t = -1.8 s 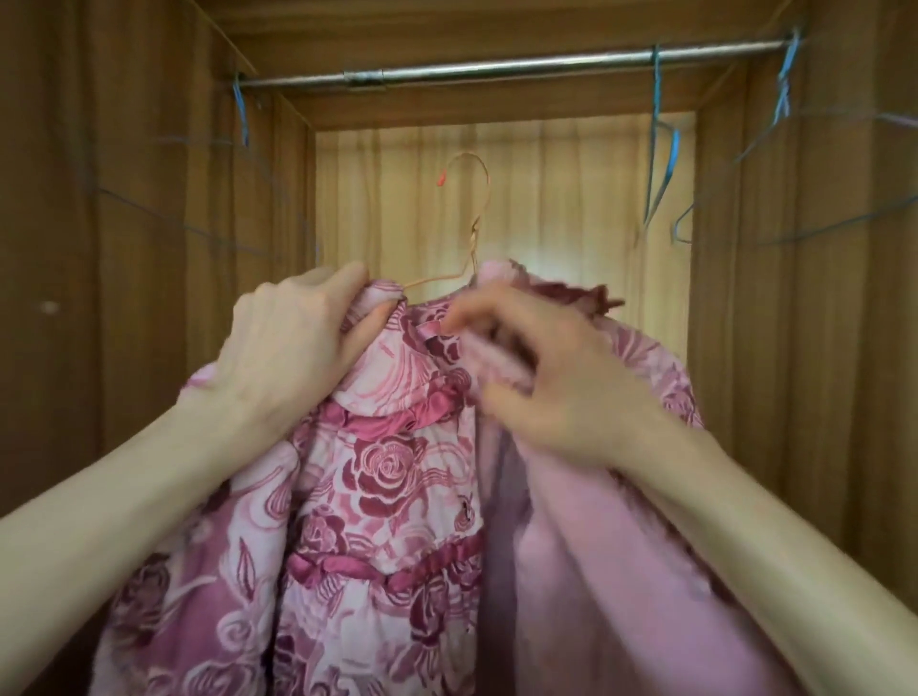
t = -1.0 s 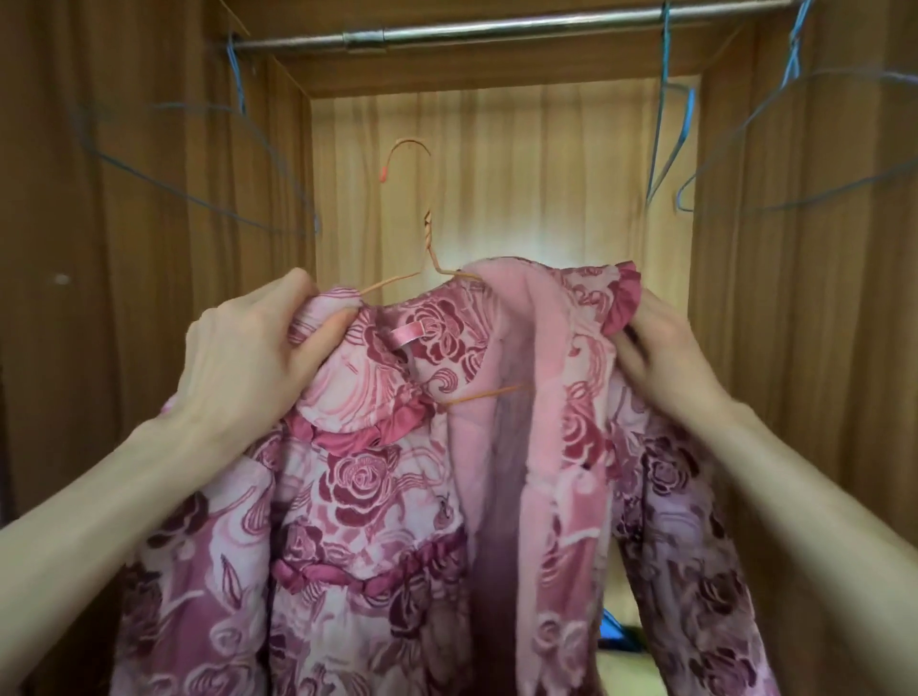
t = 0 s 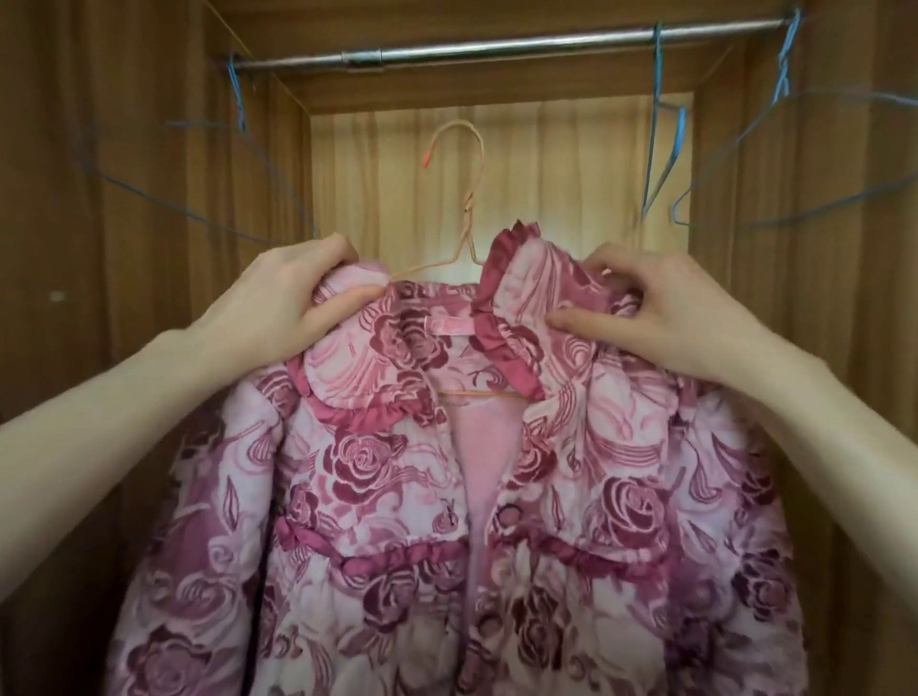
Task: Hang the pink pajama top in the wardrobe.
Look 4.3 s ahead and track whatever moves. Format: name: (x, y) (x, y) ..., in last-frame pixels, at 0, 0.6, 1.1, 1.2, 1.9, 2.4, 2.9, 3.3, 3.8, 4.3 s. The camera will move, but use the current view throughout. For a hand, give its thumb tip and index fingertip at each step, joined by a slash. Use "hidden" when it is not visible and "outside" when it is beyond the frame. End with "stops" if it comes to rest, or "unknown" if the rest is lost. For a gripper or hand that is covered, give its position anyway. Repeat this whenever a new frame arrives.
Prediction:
pink floral pajama top: (466, 495) (491, 485) (526, 420) (512, 409) (430, 277) (389, 293) (385, 308) (364, 329) (290, 387) (230, 456)
orange wire hanger: (466, 251) (471, 245) (473, 181) (457, 160) (380, 30) (337, 42) (312, 65) (287, 60) (295, 53) (295, 53)
left hand: (378, 288)/(345, 283) (399, 295)/(380, 283) (437, 258)/(406, 227) (431, 245)/(403, 218) (376, 71)/(385, 128) (347, 99)/(341, 141) (318, 133)/(325, 161) (317, 142)/(308, 162) (291, 168)/(281, 119) (265, 311)/(294, 283)
right hand: (550, 319)/(577, 300) (540, 284)/(574, 249) (538, 199)/(581, 155) (519, 173)/(565, 126) (438, 56)/(446, 40) (388, 72)/(391, 60) (303, 125)/(353, 112) (296, 112)/(344, 86) (314, 196)/(303, 149) (346, 281)/(345, 227)

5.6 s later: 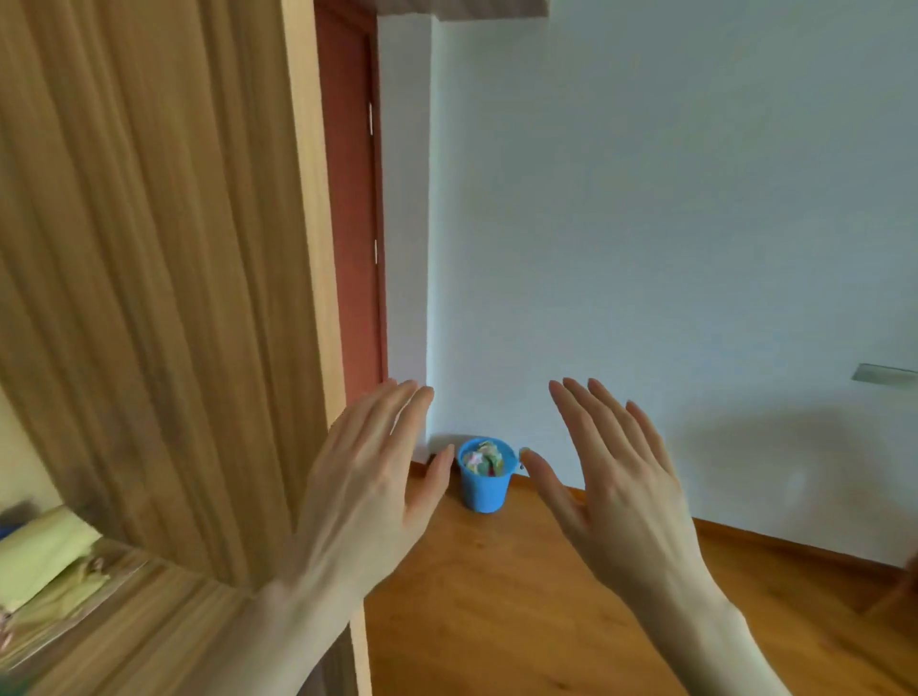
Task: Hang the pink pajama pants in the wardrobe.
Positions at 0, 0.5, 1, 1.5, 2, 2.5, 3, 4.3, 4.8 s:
left hand: (449, 448)/(425, 391) (562, 393)/(542, 355) (616, 363)/(607, 343) (669, 333)/(671, 323) (813, 363)/(826, 356) outside outside outside outside
right hand: (530, 449)/(558, 388) (630, 400)/(658, 363) (666, 379)/(694, 361) (706, 341)/(741, 337) (849, 380)/(897, 381) outside outside outside outside

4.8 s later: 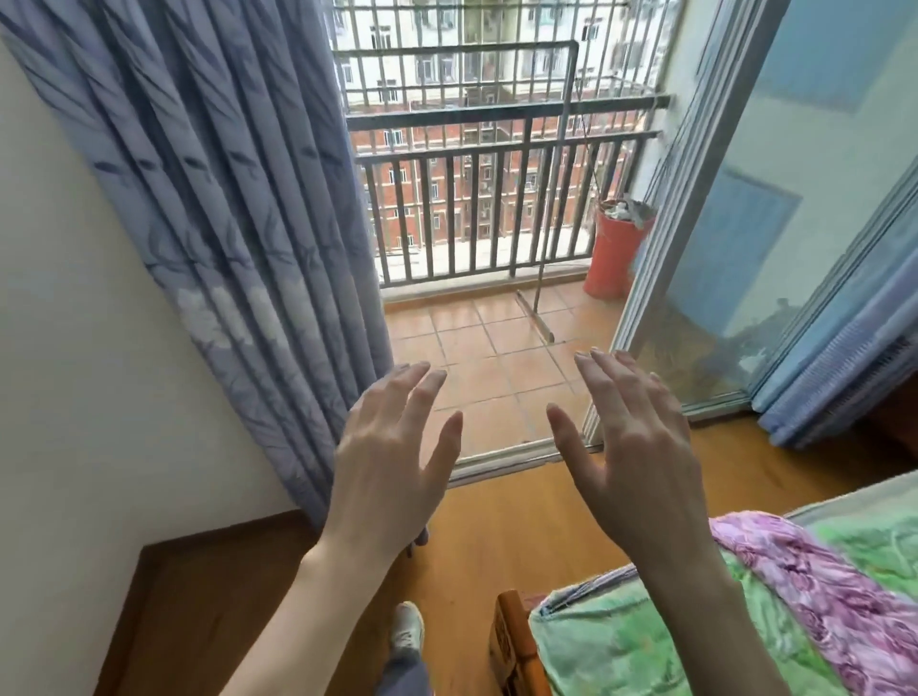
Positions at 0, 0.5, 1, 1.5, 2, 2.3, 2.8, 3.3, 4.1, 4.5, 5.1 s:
pink floral pajama pants: (846, 610) (846, 610) (846, 610) (846, 610) (846, 610) (846, 610) (846, 610) (846, 610) outside outside outside
left hand: (454, 415)/(436, 372) (476, 256)/(475, 237) (596, 232)/(599, 221) (761, 229)/(776, 212) outside outside outside outside outside outside outside
right hand: (559, 410)/(585, 360) (539, 251)/(572, 229) (657, 242)/(696, 235) (818, 253)/(869, 254) outside outside outside outside outside outside outside

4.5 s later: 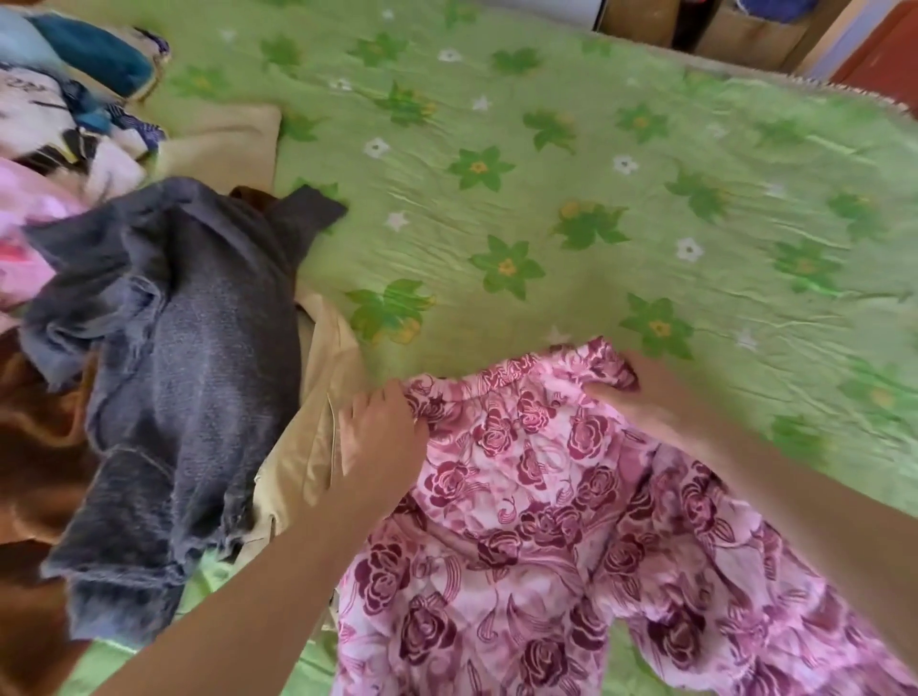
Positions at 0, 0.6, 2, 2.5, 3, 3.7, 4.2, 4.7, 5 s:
pink floral pajama pants: (545, 531) (634, 689) hidden hidden hidden hidden hidden hidden hidden
left hand: (417, 415)/(401, 398) outside/(456, 628) unknown
right hand: (589, 387)/(597, 375) outside unknown

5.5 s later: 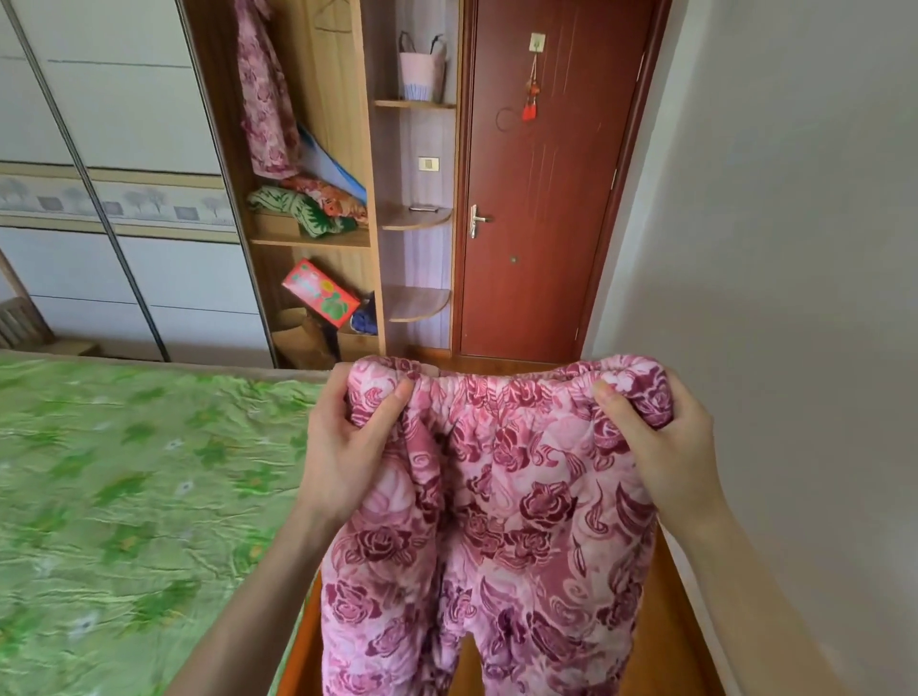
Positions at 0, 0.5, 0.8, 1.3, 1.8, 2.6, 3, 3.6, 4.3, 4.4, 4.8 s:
pink floral pajama pants: (480, 531) (443, 376) (457, 332) (469, 272) (447, 241) (394, 204) (373, 190) (348, 183) (300, 165) (296, 161) (297, 132)
left hand: (405, 385)/(386, 399) (401, 300)/(391, 287) (418, 279)/(410, 265) (431, 235)/(425, 224) (409, 210)/(402, 204) (356, 177)/(349, 176) (336, 172)/(331, 170) (306, 165)/(302, 165) (269, 148)/(262, 146) (265, 145)/(260, 143) (265, 113)/(261, 110)
right hand: (599, 385)/(606, 372) (530, 300)/(538, 282) (520, 276)/(525, 258) (512, 234)/(516, 218) (476, 203)/(478, 193) (412, 169)/(413, 166) (386, 168)/(385, 163) (348, 160)/(347, 156) (314, 141)/(315, 137) (312, 135)/(312, 132) (314, 96)/(315, 97)

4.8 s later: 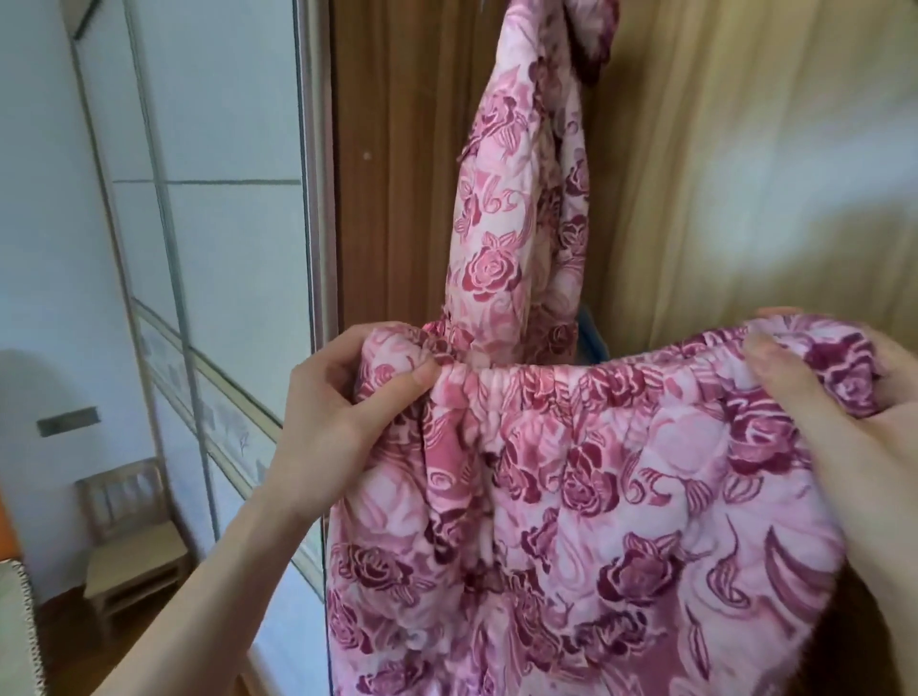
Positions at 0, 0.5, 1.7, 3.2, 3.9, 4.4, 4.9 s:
pink floral pajama pants: (567, 531) (605, 427) (534, 337) (512, 410) (504, 416) (504, 419) (529, 473)
blue wire hanger: hidden outside outside (665, 123) (549, 262) (551, 301) (553, 343)
left hand: (428, 370)/(419, 349) (514, 244)/(506, 233) (524, 242)/(519, 231) (488, 283)/(495, 267) (481, 281)/(491, 267) (445, 268)/(461, 269) (517, 364)/(513, 358)
right hand: (783, 330)/(772, 320) (785, 298)/(799, 283) outside (836, 43)/(779, 105) (637, 235)/(626, 276) unknown

